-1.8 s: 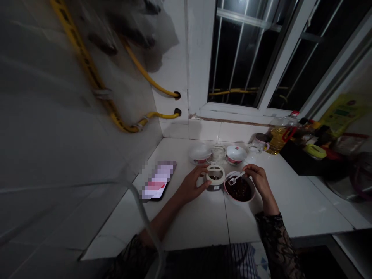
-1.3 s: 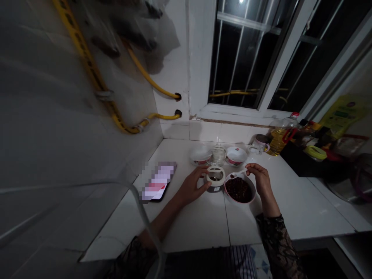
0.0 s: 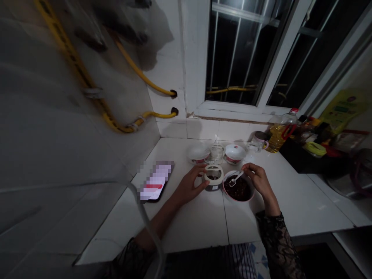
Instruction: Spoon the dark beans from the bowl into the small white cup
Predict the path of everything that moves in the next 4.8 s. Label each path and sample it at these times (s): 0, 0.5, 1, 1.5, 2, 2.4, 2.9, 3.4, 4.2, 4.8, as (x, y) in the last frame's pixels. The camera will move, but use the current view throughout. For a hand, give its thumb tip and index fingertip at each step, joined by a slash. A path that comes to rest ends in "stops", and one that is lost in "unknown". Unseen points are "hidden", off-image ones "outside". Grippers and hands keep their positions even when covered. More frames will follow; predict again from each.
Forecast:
small white plastic spoon: (236, 179) (237, 177) (222, 171) (236, 177) (235, 180) (236, 178) (234, 172) (223, 173) (235, 181) (237, 179)
right hand: (244, 169)/(242, 172) (246, 168)/(244, 169) (232, 166)/(227, 167) (244, 169)/(240, 170) (242, 170)/(240, 172) (244, 169)/(243, 170) (243, 166)/(242, 167) (234, 171)/(227, 172) (241, 173)/(239, 175) (245, 171)/(244, 172)

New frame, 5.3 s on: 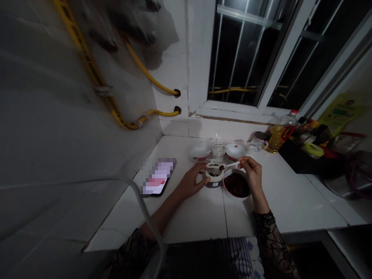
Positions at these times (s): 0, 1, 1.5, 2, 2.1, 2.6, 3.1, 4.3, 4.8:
small white plastic spoon: (229, 166) (231, 178) (234, 179) (235, 177) (235, 177) (236, 171) (224, 169) (236, 175) (233, 167)
right hand: (240, 161)/(237, 163) (238, 170)/(234, 173) (240, 170)/(238, 173) (243, 170)/(241, 171) (243, 170)/(241, 171) (245, 166)/(243, 167) (235, 166)/(229, 168) (245, 169)/(243, 170) (243, 163)/(241, 164)

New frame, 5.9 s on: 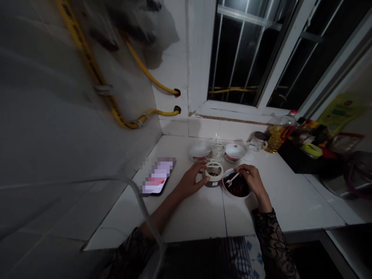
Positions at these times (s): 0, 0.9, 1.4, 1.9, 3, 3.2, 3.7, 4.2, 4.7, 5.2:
small white plastic spoon: (233, 179) (232, 168) (231, 169) (232, 177) (232, 166) (225, 164) (235, 176) (235, 179) (236, 177) (237, 176)
right hand: (240, 171)/(236, 174) (242, 162)/(239, 163) (242, 164)/(236, 166) (238, 170)/(233, 173) (243, 162)/(240, 163) (237, 162)/(232, 162) (244, 168)/(238, 171) (244, 171)/(238, 173) (245, 170)/(240, 173) (246, 170)/(241, 172)

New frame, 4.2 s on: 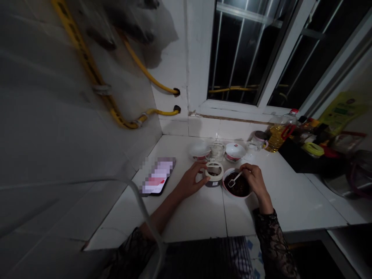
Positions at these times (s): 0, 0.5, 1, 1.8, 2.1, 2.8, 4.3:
small white plastic spoon: (235, 179) (237, 177) (237, 176) (226, 167) (237, 178) (236, 176) (237, 169)
right hand: (244, 171)/(239, 173) (245, 169)/(240, 172) (247, 170)/(242, 172) (237, 166)/(230, 167) (244, 169)/(239, 171) (245, 170)/(240, 171) (247, 164)/(242, 166)

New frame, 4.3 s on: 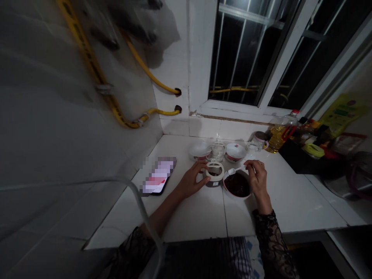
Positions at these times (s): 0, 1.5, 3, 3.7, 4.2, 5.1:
small white plastic spoon: (237, 169) (236, 175) (235, 175) (235, 177) (235, 177) (222, 169)
right hand: (248, 165)/(242, 166) (246, 170)/(242, 170) (242, 170)/(237, 172) (244, 171)/(240, 172) (245, 170)/(241, 171) (234, 168)/(226, 168)

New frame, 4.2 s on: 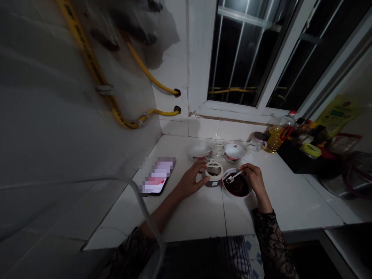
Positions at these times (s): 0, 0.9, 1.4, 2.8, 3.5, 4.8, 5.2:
small white plastic spoon: (234, 177) (221, 169) (230, 179) (234, 175) (228, 167) (234, 178) (235, 173)
right hand: (244, 170)/(240, 171) (232, 168)/(225, 168) (238, 172)/(232, 174) (244, 169)/(241, 170) (239, 166)/(232, 167) (243, 171)/(239, 172) (245, 168)/(242, 168)

